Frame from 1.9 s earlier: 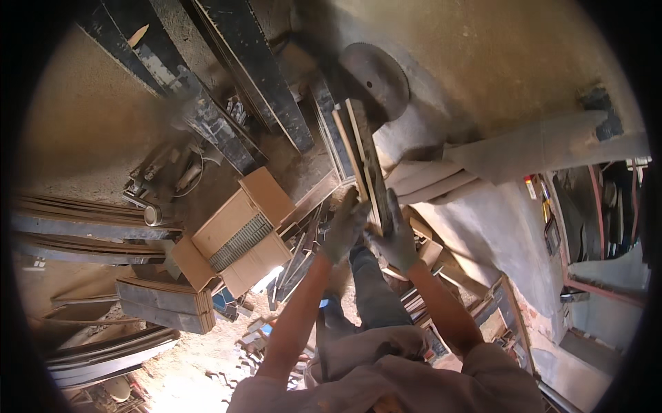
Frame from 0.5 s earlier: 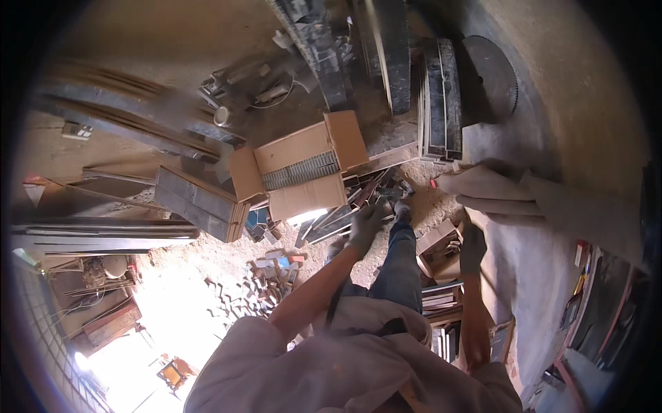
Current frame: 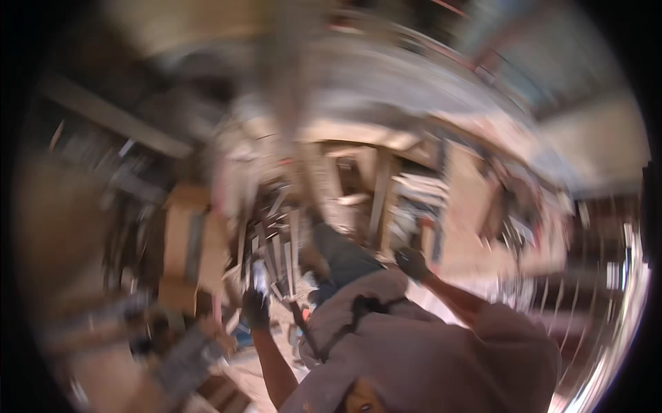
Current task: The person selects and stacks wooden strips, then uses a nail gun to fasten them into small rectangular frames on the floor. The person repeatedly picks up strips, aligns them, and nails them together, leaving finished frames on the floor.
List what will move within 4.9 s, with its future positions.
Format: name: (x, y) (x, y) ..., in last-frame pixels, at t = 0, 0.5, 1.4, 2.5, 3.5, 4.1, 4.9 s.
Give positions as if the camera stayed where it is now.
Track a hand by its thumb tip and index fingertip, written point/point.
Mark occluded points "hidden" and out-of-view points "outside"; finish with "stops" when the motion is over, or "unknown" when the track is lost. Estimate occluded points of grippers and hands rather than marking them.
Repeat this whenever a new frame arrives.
left hand: (247, 296)/(250, 291) (283, 316)/(282, 310) (194, 268)/(189, 260) (178, 227)/(171, 219) (173, 218)/(167, 216) (176, 216)/(169, 214) (173, 221)/(167, 218)
right hand: (393, 257)/(393, 253) (416, 311)/(414, 315) (344, 240)/(341, 239) (177, 211)/(170, 210) (162, 213)/(161, 211) (167, 209)/(167, 210) (164, 215)/(165, 213)

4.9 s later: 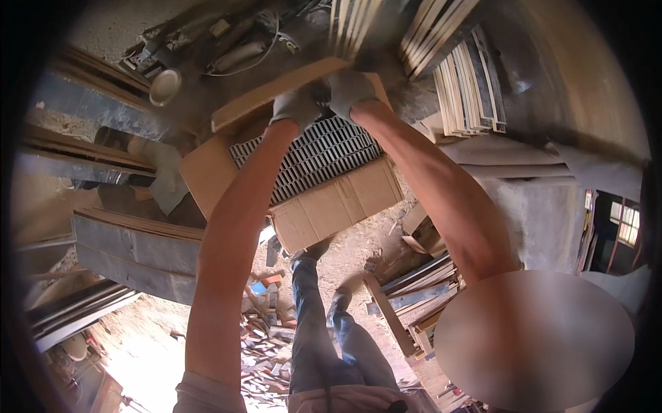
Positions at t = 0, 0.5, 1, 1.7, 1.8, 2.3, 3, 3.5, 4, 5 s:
cardboard box of nails: (307, 157) (307, 157) (307, 157) (307, 157) (307, 157) (304, 166) (291, 152) (330, 166) stops
handful of metal nail strips: (322, 97) (384, 137) (459, 335) (450, 328) stops
left hand: (329, 106)/(322, 92) (351, 117)/(356, 94) (445, 325)/(455, 325) (436, 326)/(449, 329) (430, 316)/(446, 302) (280, 183)/(313, 177) (288, 171)/(297, 156) (289, 168)/(299, 166) (367, 314)/(374, 308) (427, 364)/(426, 350)
right hand: (330, 89)/(329, 86) (366, 132)/(366, 110) (444, 335)/(454, 332) (416, 319)/(424, 319) (406, 331)/(407, 329) (388, 206)/(391, 182) (343, 141)/(359, 120) (374, 294)/(376, 291) (304, 392)/(306, 393) outside

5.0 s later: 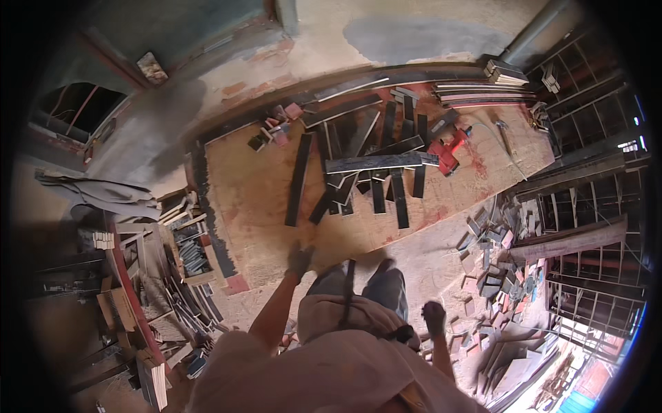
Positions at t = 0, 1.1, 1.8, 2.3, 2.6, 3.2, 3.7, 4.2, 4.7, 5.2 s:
red nail gun: (447, 152) (446, 153) (456, 128) stops
bunch of dark plywood strips: (364, 165) (364, 165) (364, 165) (372, 172) (360, 171) (345, 175) (369, 182) (380, 194) (362, 206) (276, 238)
gray plywood strip: (374, 162) (374, 162) (374, 170) (421, 207) (404, 211) (379, 223) (384, 220) (392, 224) (377, 236) (282, 247)
left hand: (314, 245)/(301, 240) (429, 188)/(430, 187) (406, 172)/(402, 166) (412, 169)/(410, 160) (395, 181)/(392, 184) (395, 184)/(392, 193) (392, 192)/(392, 190) (408, 189)/(402, 188) (377, 201)/(373, 197) (278, 211)/(285, 198)
right hand: (429, 305)/(426, 308) (458, 149)/(449, 138) (388, 132)/(369, 119) (407, 185)/(385, 191) (350, 130)/(336, 115) (316, 163)/(294, 159) (360, 183)/(328, 176) (380, 187)/(361, 186) (361, 202)/(347, 201) (269, 215)/(236, 224)

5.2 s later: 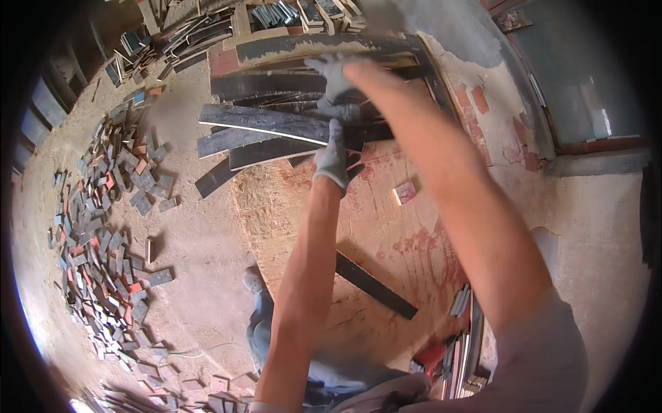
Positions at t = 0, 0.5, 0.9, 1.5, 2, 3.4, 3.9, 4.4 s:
red nail gun: (430, 357) (430, 357) (430, 357) (430, 357) (410, 360) (421, 329) (422, 326) (412, 334)
bunch of dark plywood strips: (290, 114) (307, 120) (303, 89) (312, 92) stops
black plywood strip: (372, 283) (372, 283) (356, 283) (328, 220) (329, 216) (333, 230) (338, 229) (350, 230)
gray plywood strip: (274, 123) (276, 142) (262, 121) (272, 116) stops
left hand: (338, 118)/(350, 134) (323, 137)/(341, 144) (314, 111)/(328, 129) (331, 245)/(345, 208) (361, 224)/(354, 188) (375, 228)/(378, 206) (377, 227)/(378, 205) (381, 230)/(380, 204)
right hand: (329, 106)/(318, 60) (320, 114)/(316, 63) (365, 292)/(377, 257) (407, 330)/(413, 324) (407, 371)/(416, 368) (408, 351)/(408, 340) (412, 343)/(409, 329) (397, 356)/(398, 345)

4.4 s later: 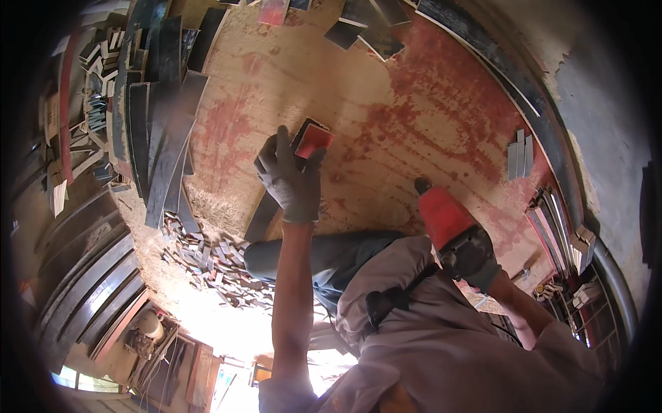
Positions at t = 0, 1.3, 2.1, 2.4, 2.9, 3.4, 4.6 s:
red nail gun: (453, 227) (449, 235) (449, 234) (450, 233) (471, 219) (480, 200) (420, 144)
right hand: (439, 260)/(440, 243) (447, 270)/(442, 249) (446, 262)/(443, 246) (447, 262)/(443, 246) (462, 249)/(462, 230) (467, 249)/(456, 223) (423, 205)/(400, 181)

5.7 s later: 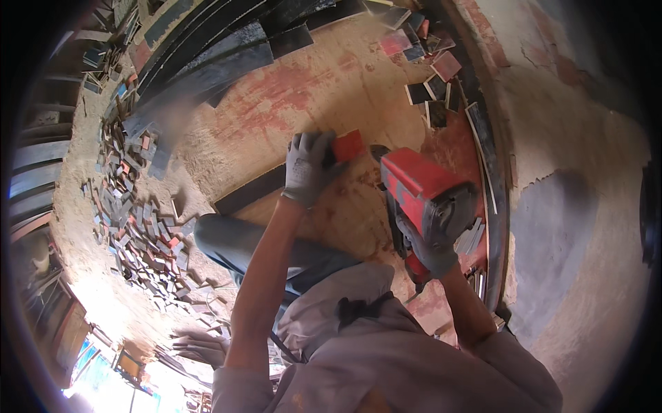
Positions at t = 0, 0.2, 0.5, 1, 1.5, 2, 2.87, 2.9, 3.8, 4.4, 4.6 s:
red nail gun: (424, 196) (422, 211) (401, 212) (404, 229) (404, 229) (404, 229) (404, 229) (404, 229) (404, 229) (393, 219) (393, 219)
black plywood strip: (288, 176) (289, 170) (287, 167) (297, 164) (308, 186) (320, 201) (453, 159) (451, 157) (460, 167) stops
small red wooden block: (348, 146) (350, 147) (350, 145) (359, 140) (393, 182) (401, 209) (490, 201) (490, 199) (499, 201) stops
gray plywood strip: (194, 85) (194, 85) (194, 85) (194, 85) (194, 85) (194, 85) (204, 76) (194, 79) (281, 167) (274, 174) (276, 172)
small black wooden block: hidden hidden hidden hidden hidden hidden hidden hidden (346, 143) (332, 146) (334, 146)
left hand: (339, 160)/(328, 131) (305, 170)/(288, 144) (290, 178)/(281, 155) (287, 182)/(284, 152) (294, 191)/(302, 166) (293, 215)/(308, 185) (219, 97)/(206, 61) (211, 93)/(200, 60) (342, 168)/(332, 126) (330, 162)/(325, 134) (329, 160)/(324, 135)
right hand: (399, 231)/(400, 216) (427, 229)/(435, 206) (395, 232)/(416, 207) (339, 133)/(369, 136) (398, 149)/(398, 144) (408, 176)/(405, 150) (477, 191)/(484, 187) (478, 192)/(486, 187) (369, 167)/(374, 148) (385, 240)/(418, 212) (384, 240)/(416, 210)

